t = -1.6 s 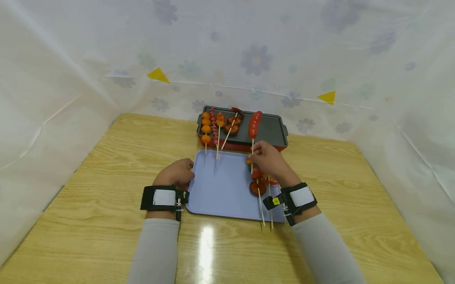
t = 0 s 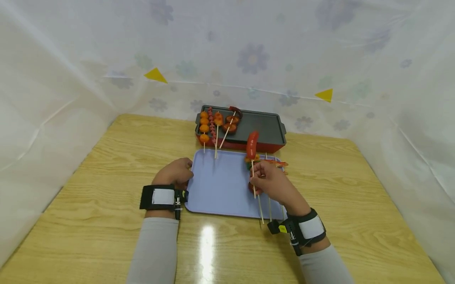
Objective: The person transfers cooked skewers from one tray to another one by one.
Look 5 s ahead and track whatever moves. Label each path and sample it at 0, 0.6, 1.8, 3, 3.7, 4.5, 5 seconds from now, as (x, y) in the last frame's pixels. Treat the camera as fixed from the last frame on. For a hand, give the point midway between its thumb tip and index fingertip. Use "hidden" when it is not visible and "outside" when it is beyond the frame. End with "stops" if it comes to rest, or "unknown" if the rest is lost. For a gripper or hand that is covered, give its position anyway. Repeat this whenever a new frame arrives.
red sausage skewer: (252, 148) (246, 159) (241, 165) stops
right hand: (253, 177) (251, 185) (245, 185) (251, 163) (272, 155) (297, 156) (300, 163)

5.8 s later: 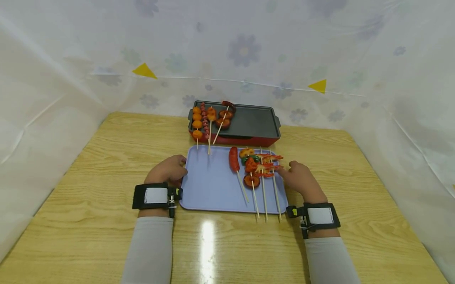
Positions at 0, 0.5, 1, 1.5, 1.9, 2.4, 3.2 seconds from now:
left hand: (187, 168) (187, 168) (187, 167) (187, 168) (185, 151) (189, 133) unknown
right hand: (285, 167) (279, 176) stops

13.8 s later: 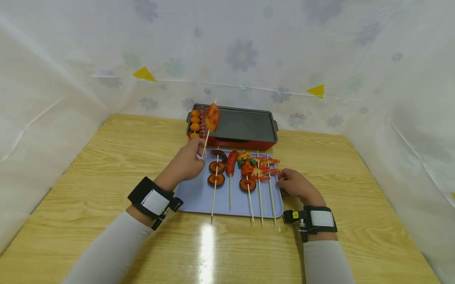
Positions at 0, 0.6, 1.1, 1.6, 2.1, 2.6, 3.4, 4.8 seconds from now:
orange chicken wing skewer: (212, 118) (218, 141) (216, 150) (212, 155) (205, 156) (204, 159) stops
left hand: (205, 153) (210, 175) (208, 184) (206, 186) (201, 186) (201, 187) (202, 189) (206, 150)

